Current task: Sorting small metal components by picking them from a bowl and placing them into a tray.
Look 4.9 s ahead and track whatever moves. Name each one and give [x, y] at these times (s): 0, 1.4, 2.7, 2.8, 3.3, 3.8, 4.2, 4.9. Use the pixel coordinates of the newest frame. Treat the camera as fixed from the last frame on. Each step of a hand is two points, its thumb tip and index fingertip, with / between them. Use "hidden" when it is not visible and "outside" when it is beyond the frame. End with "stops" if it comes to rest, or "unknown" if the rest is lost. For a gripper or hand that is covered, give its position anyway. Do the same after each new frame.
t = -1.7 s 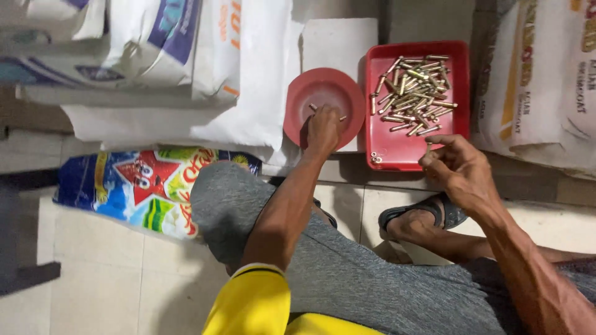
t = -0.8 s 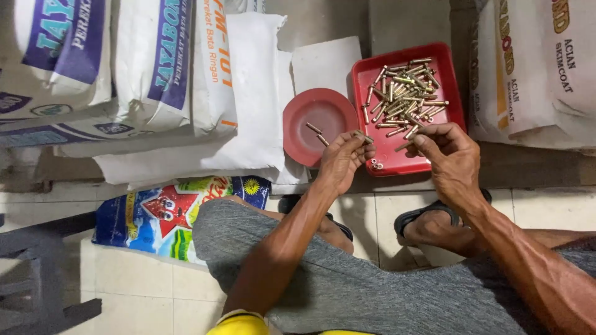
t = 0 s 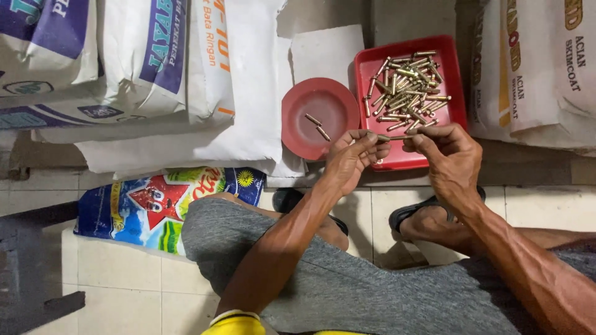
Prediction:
metal anchor sleeve: [378, 138] [349, 123] [353, 129] [351, 132] [363, 134] [372, 141] [370, 145] [369, 134]
left hand: [375, 134]/[370, 132] [359, 130]/[351, 122] [355, 133]/[355, 129] [355, 135]/[354, 130] [367, 141]/[365, 133] [377, 147]/[375, 138] [375, 144]/[377, 141] [373, 141]/[374, 132]
right hand: [414, 135]/[419, 129] [400, 148]/[400, 142] [379, 156]/[376, 148] [383, 151]/[381, 144] [386, 160]/[385, 154] [375, 137]/[382, 129] [374, 147]/[379, 134] [393, 130]/[391, 123]

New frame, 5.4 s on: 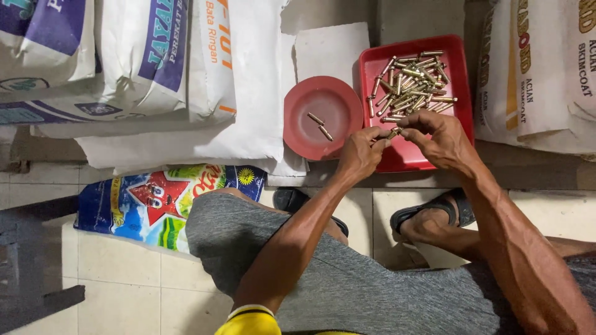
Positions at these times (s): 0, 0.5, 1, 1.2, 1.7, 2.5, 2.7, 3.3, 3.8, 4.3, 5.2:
metal anchor sleeve: [389, 136] [377, 138] [382, 141] [384, 138] [380, 140] [385, 133] [379, 130] [374, 131] [378, 141] [398, 128] hidden
brass-colored anchor bolt: [326, 133] [326, 133] [326, 133] [326, 133] [326, 133] [326, 133] [326, 133] [326, 133] [326, 133] [326, 133] [351, 121]
left hand: [385, 138]/[392, 131] [376, 144]/[379, 138] [379, 149]/[383, 141] [381, 142]/[386, 137] [376, 145]/[378, 145] [381, 139]/[385, 138] [383, 135]/[385, 132] [377, 135]/[383, 131] [381, 142]/[379, 139] [329, 128]/[327, 124] [349, 131]/[343, 131]
right hand: [401, 130]/[397, 122] [387, 133]/[384, 125] [392, 139]/[390, 130] [394, 137]/[392, 129] [393, 141]/[390, 137] [396, 121]/[393, 142] [399, 115]/[393, 141] [401, 110]/[392, 132] [389, 129]/[388, 131] [411, 114]/[415, 106] [389, 161]/[387, 153]

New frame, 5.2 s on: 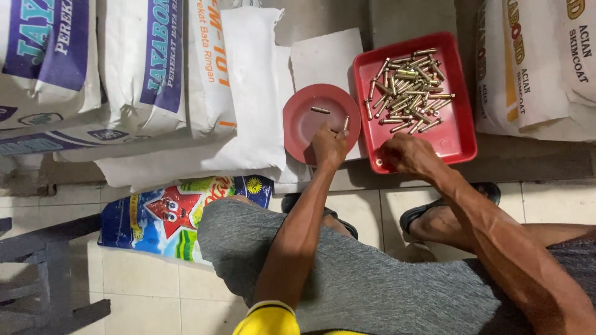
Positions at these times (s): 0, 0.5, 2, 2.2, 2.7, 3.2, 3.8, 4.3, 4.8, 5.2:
brass-colored anchor bolt: [346, 124] [331, 128] [364, 138] [364, 136] [364, 126] [363, 127] [368, 137] [372, 139] [372, 146] [375, 145]
left hand: [345, 134]/[339, 134] [344, 126]/[341, 126] [363, 131]/[358, 136] [365, 137]/[365, 135] [370, 132]/[372, 129] [368, 134]/[366, 132] [370, 143]/[368, 136] [371, 148]/[372, 139] [373, 148]/[377, 140] [374, 148]/[380, 143]
right hand: [387, 160]/[385, 153] [382, 161]/[380, 151] [370, 135]/[373, 126] [371, 136]/[374, 126] [387, 140]/[386, 135] [391, 134]/[392, 125] [374, 127]/[373, 119] [378, 136]/[378, 125] [381, 139]/[388, 141] [385, 128]/[396, 145]

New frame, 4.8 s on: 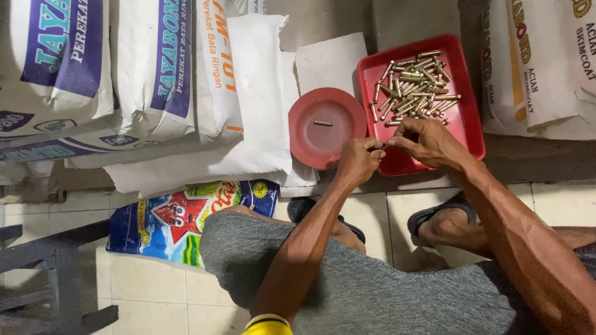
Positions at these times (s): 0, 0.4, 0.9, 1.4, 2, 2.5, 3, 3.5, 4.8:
brass-colored anchor bolt: [380, 147] [383, 146] [382, 142] [386, 137] [370, 133] [380, 135] [428, 111] hidden hidden
brass-colored anchor bolt: [322, 123] [322, 123] [322, 123] [322, 123] [322, 123] [322, 123] [326, 124] [329, 126] [392, 138]
small metal washer: hidden hidden hidden hidden hidden hidden [443, 152] hidden [396, 128]
left hand: [381, 150]/[384, 142] [382, 149]/[387, 144] [380, 148]/[385, 143] [382, 142]/[387, 137] [369, 141]/[371, 134] [386, 139]/[388, 129] [326, 134]/[328, 115] [320, 132]/[325, 130] [395, 148]/[391, 138]
right hand: [389, 140]/[396, 142] [393, 129]/[405, 146] [391, 132]/[405, 144] [399, 124]/[405, 141] [382, 121]/[377, 122] [385, 129]/[385, 127] [430, 113]/[429, 106] [471, 142]/[465, 139] [397, 127]/[402, 117]

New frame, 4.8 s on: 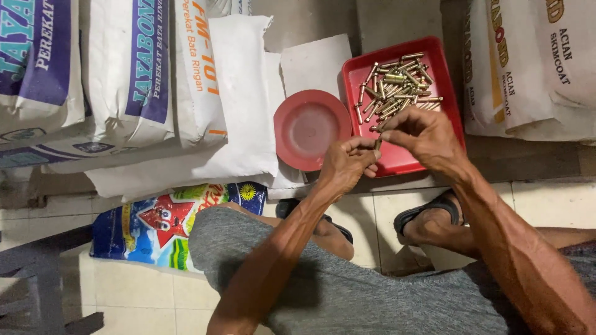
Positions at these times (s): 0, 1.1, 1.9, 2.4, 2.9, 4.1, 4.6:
brass-colored anchor bolt: [377, 145] [361, 142] [369, 150] stops
left hand: [381, 155]/[376, 145] [365, 150]/[363, 139] [370, 152]/[372, 146] [370, 152]/[374, 146] [368, 153]/[373, 150] stops
right hand: [382, 135]/[386, 125] [425, 121]/[429, 123] [374, 146]/[373, 137] [373, 149]/[376, 141] [374, 150]/[375, 143] [373, 148]/[373, 141] [378, 146]/[376, 143]

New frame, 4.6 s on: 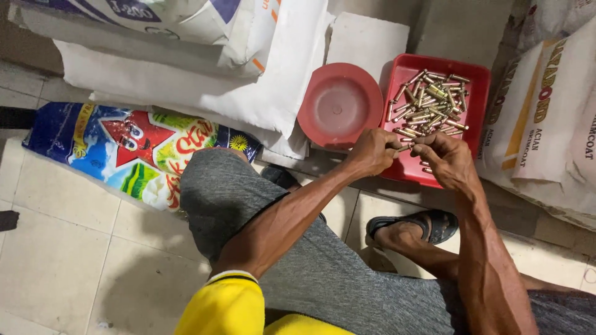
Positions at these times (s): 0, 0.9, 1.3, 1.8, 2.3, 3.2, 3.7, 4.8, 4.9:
brass-colored anchor bolt: [403, 148] [410, 146] [408, 143] [408, 144] [409, 149] [414, 138] [407, 133] [402, 127] [400, 123]
left hand: [397, 151]/[403, 149] [402, 150]/[406, 149] [403, 152]/[405, 144] [398, 149]/[404, 150] [394, 156]/[395, 159] [415, 144]/[411, 135] [398, 125]/[392, 125] [404, 124]/[400, 123] [402, 124]/[398, 123]
right hand: [417, 145]/[415, 142] [423, 143]/[420, 138] [419, 139]/[416, 136] [419, 140]/[418, 142] [421, 144]/[419, 161] [428, 138]/[422, 157] [418, 138]/[416, 143] [424, 139]/[408, 156] [424, 137]/[408, 149]

